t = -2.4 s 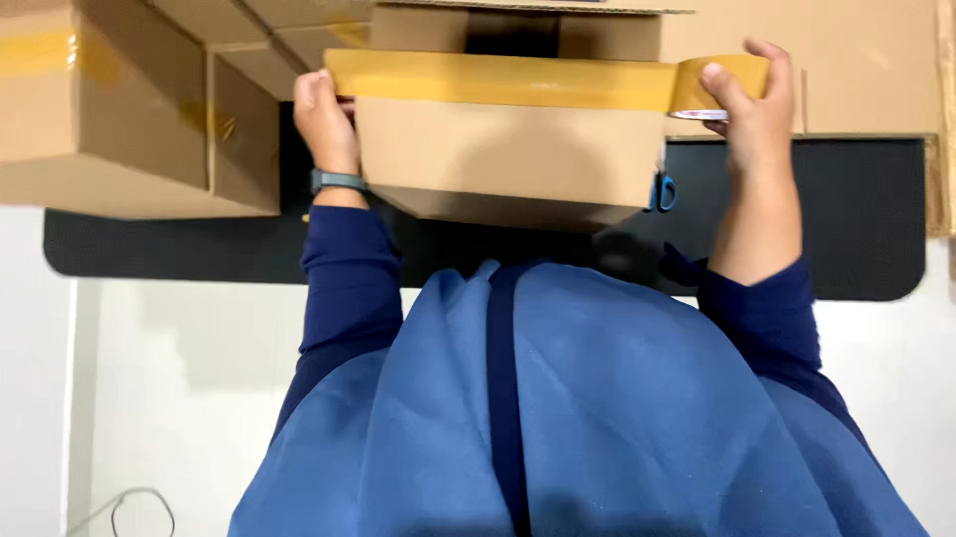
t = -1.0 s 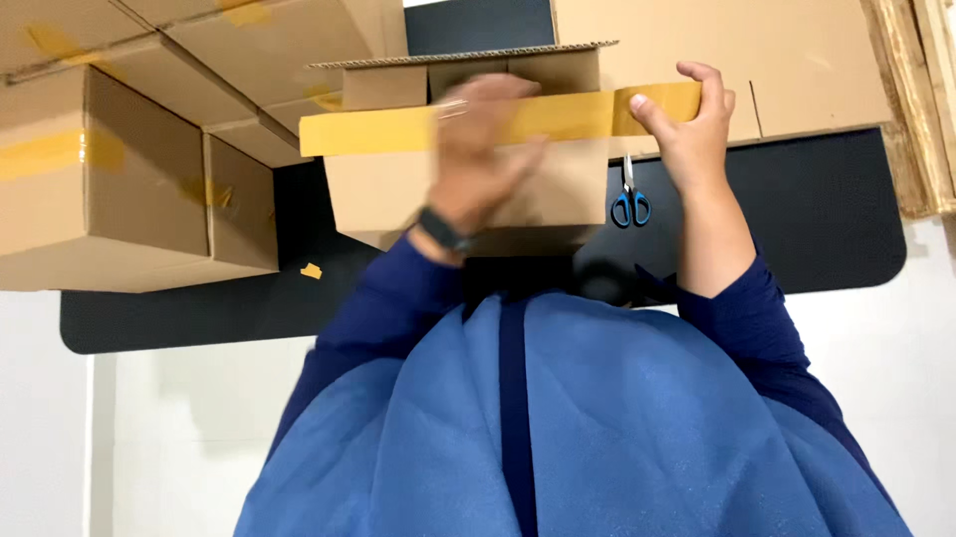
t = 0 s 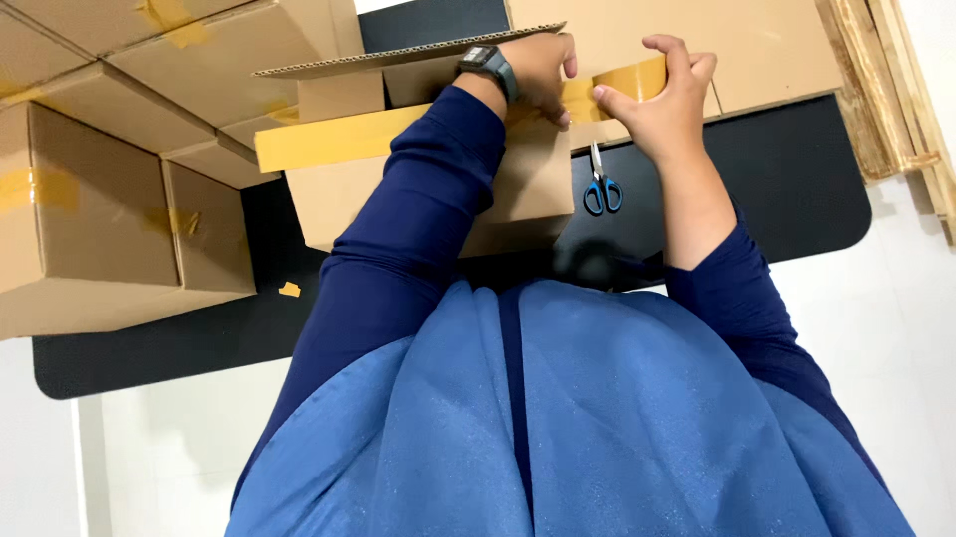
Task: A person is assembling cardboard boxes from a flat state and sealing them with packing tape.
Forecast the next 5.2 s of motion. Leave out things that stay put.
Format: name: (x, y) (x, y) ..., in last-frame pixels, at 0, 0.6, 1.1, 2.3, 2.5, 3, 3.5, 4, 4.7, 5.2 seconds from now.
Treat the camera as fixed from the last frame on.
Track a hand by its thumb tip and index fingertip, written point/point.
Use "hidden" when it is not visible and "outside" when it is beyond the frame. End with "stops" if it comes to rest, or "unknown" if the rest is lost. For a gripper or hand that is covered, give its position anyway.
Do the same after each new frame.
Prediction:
roll of brown packing tape: (630, 85) (646, 87) (662, 90) (648, 84) (648, 84) (634, 101) stops
blue-handled scissors: (600, 182) (600, 182) (600, 182) (607, 184) (643, 197) (604, 170) (604, 165) (610, 162) (618, 163) (620, 164)
left hand: (562, 130)/(568, 72) (573, 121)/(598, 32) (617, 100)/(636, 89) (623, 102)/(647, 79) (624, 99)/(656, 68) (617, 97)/(636, 90) (619, 91)/(641, 91) (621, 58)/(649, 84) (625, 62)/(646, 85) (605, 97)/(645, 86)
right hand: (598, 93)/(644, 44) (610, 86)/(665, 49) (640, 74)/(682, 48) (604, 212)/(610, 191) (638, 218)/(640, 197) (605, 183)/(607, 182) (600, 175)/(605, 174) (606, 167)/(612, 170) (618, 172)/(623, 172) (620, 173)/(624, 172)

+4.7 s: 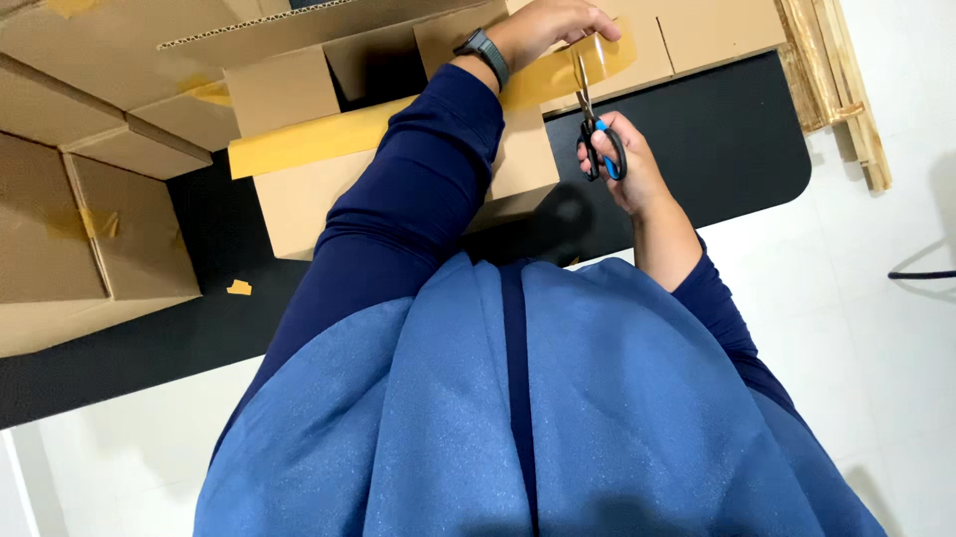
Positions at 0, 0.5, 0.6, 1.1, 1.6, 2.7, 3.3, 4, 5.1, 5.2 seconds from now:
roll of brown packing tape: (603, 52) (604, 52) (603, 51) (597, 55) (596, 56) (595, 55) (603, 62) (603, 63) (610, 161) (610, 161)
blue-handled scissors: (593, 124) (595, 125) (595, 122) (599, 124) (602, 124) (604, 123) (571, 186) (566, 194) stops
left hand: (597, 11)/(618, 37) (574, 52)/(616, 38) (569, 52)/(615, 38) (556, 67)/(613, 32) (550, 67)/(614, 29) (553, 78)/(613, 21) (559, 87)/(630, 28) (556, 94)/(622, 25) (561, 86)/(620, 27) (565, 90)/(618, 31)
right hand: (593, 134)/(596, 134) (595, 135)/(597, 134) (596, 134)/(597, 132) (601, 138)/(599, 133) (605, 137)/(600, 132) (609, 137)/(611, 131) (570, 210)/(576, 185) (603, 81)/(621, 58) (565, 82)/(563, 82) (561, 87)/(565, 83)

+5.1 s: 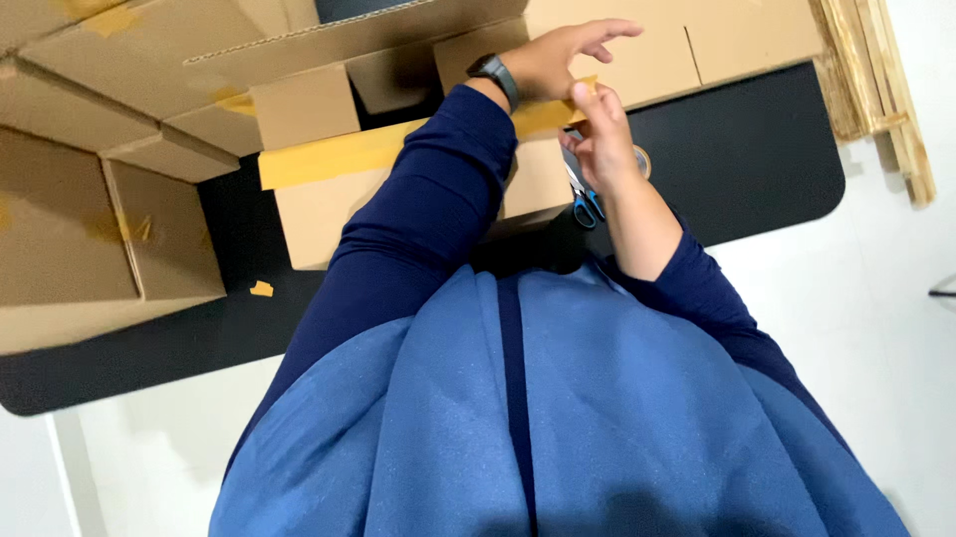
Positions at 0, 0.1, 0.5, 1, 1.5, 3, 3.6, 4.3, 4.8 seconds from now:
cardboard box: (396, 137) (396, 137) (396, 137) (396, 137) (415, 134) (403, 148) (411, 143) (417, 133) (419, 135)
left hand: (575, 90)/(637, 30) (579, 93)/(635, 34) (586, 95)/(613, 53) (581, 37)/(553, 12) (287, 175)/(198, 173) (242, 194)/(220, 171) (264, 168)/(214, 160) (274, 163)/(213, 145) (266, 156)/(193, 149)
right hand: (578, 86)/(578, 85) (574, 91)/(580, 86) (582, 108)/(585, 100) (571, 104)/(593, 93) (556, 109)/(607, 73) (592, 11)/(508, 41) (530, 91)/(538, 58) (528, 85)/(562, 50) (527, 86)/(563, 46)

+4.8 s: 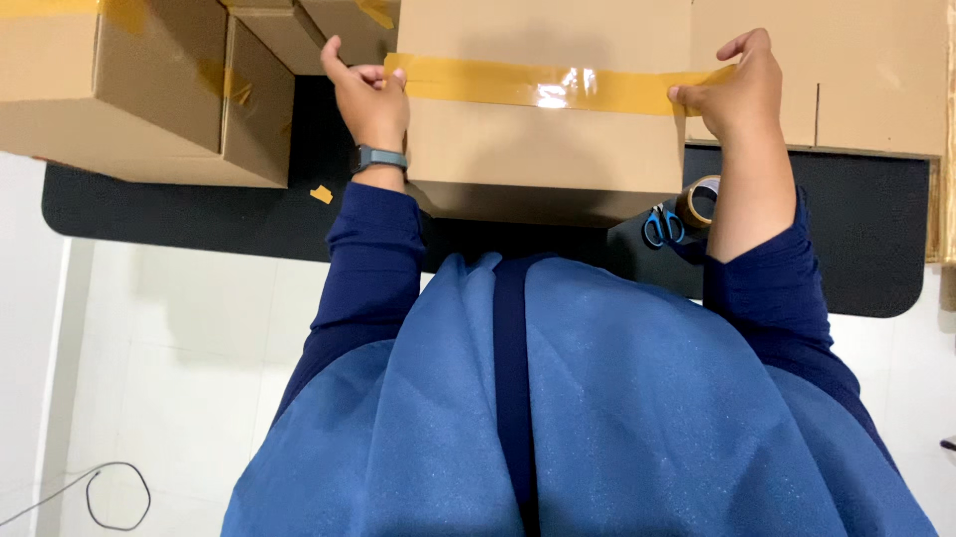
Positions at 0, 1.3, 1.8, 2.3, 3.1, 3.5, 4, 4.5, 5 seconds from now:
left hand: (398, 73)/(337, 41) (382, 65)/(330, 34) (385, 72)/(350, 46) (378, 72)/(346, 51) (402, 69)/(298, 20) (394, 75)/(294, 23) (392, 83)/(286, 32) (389, 79)/(278, 43) (391, 86)/(281, 38)
right hand: (673, 91)/(728, 62) (671, 85)/(698, 83) (678, 86)/(701, 97) (677, 80)/(702, 100) (675, 77)/(702, 74) (668, 76)/(697, 74) (671, 67)/(689, 83) (674, 71)/(685, 81) (674, 71)/(687, 76)

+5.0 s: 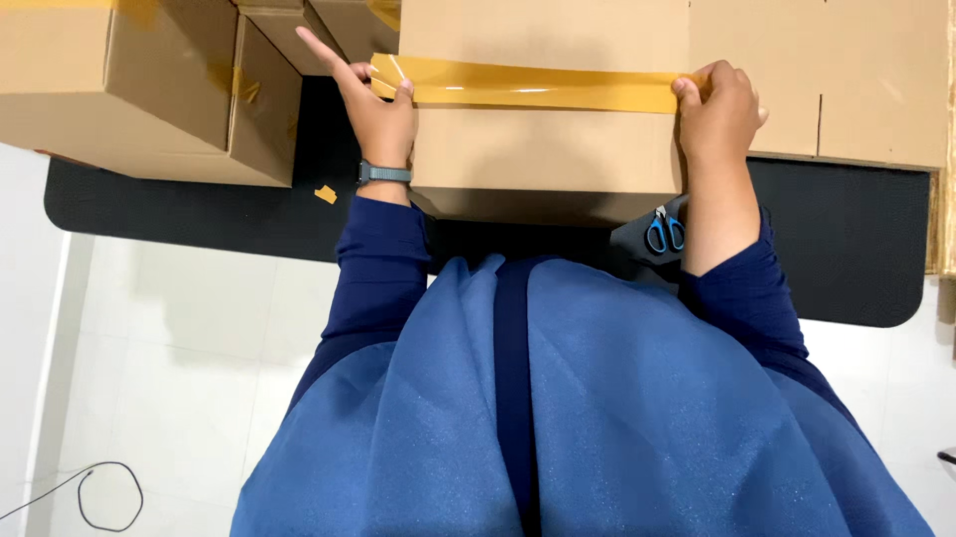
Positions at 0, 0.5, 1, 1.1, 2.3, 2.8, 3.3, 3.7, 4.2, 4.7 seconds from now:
left hand: (402, 89)/(296, 39) (401, 83)/(313, 46) (391, 73)/(292, 54) (393, 74)/(293, 56) (395, 85)/(371, 77) (400, 85)/(391, 69) (381, 110)/(337, 85) (511, 104)/(496, 63) (457, 98)/(413, 52) (442, 99)/(421, 76)
right hand: (682, 81)/(695, 86) (682, 85)/(708, 90) (679, 87)/(698, 100) (681, 84)/(700, 98) (698, 83)/(696, 105) (685, 103)/(696, 114) (678, 101)/(703, 71) (547, 113)/(549, 72) (652, 102)/(694, 66) (669, 107)/(685, 88)

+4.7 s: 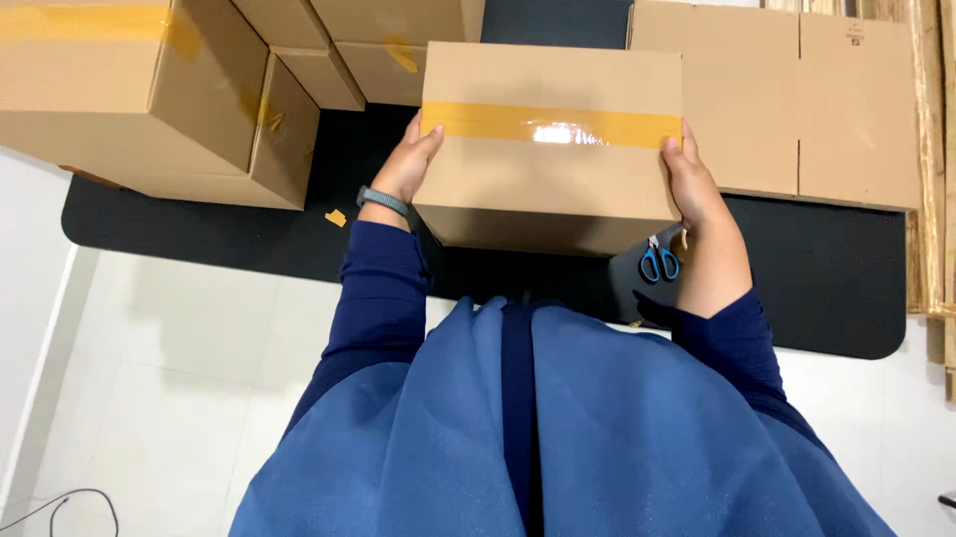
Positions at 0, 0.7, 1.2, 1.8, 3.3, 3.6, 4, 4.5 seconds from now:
cardboard box: (550, 143) (569, 161) (590, 130) (568, 128) (549, 129) (551, 125) (537, 126) (536, 134)
left hand: (454, 125)/(435, 106) (350, 127)/(402, 130) (395, 104)/(438, 94) (388, 145)/(423, 141) (424, 182)/(427, 132) (428, 184)/(427, 135) (442, 206)/(446, 163) (448, 206)/(450, 176)
right hand: (660, 135)/(674, 120) (787, 133)/(728, 121) (802, 119)/(731, 107) (719, 153)/(680, 136) (677, 75)/(677, 49) (670, 74)/(655, 44) (646, 114)/(641, 87) (612, 134)/(612, 104)

